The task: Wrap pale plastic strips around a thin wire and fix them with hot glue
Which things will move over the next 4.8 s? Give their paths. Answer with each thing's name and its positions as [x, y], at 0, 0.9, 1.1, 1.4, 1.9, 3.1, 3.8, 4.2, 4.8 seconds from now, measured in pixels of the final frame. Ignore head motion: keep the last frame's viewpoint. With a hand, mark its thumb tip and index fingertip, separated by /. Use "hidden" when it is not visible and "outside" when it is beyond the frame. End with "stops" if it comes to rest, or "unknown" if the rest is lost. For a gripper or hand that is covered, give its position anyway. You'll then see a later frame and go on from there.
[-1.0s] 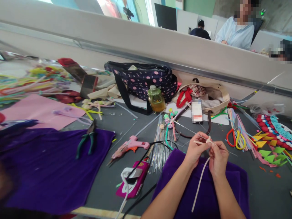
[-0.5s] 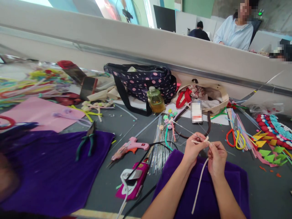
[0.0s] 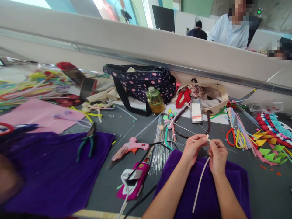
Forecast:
pale pink strip: [203, 172] [206, 170] [206, 170] [206, 173] [207, 171] [217, 166] [219, 167] [219, 168] [221, 165]
thin metal wire: [205, 139] [210, 145] [206, 147] [207, 152] [210, 146] [204, 141] [210, 147] [209, 147] [213, 141]
left hand: [207, 139]/[207, 137] [208, 143]/[206, 141] [206, 144]/[205, 143] [207, 149]/[207, 147] [209, 143]/[208, 141] [206, 139]/[206, 134] [213, 144]/[211, 141] [212, 143]/[210, 143] [215, 148]/[211, 144]
right hand: [211, 142]/[211, 144] [208, 147]/[207, 146] [209, 147]/[206, 149] [207, 151]/[207, 155] [208, 145]/[207, 146] [217, 145]/[213, 146] [214, 140]/[213, 143] stops

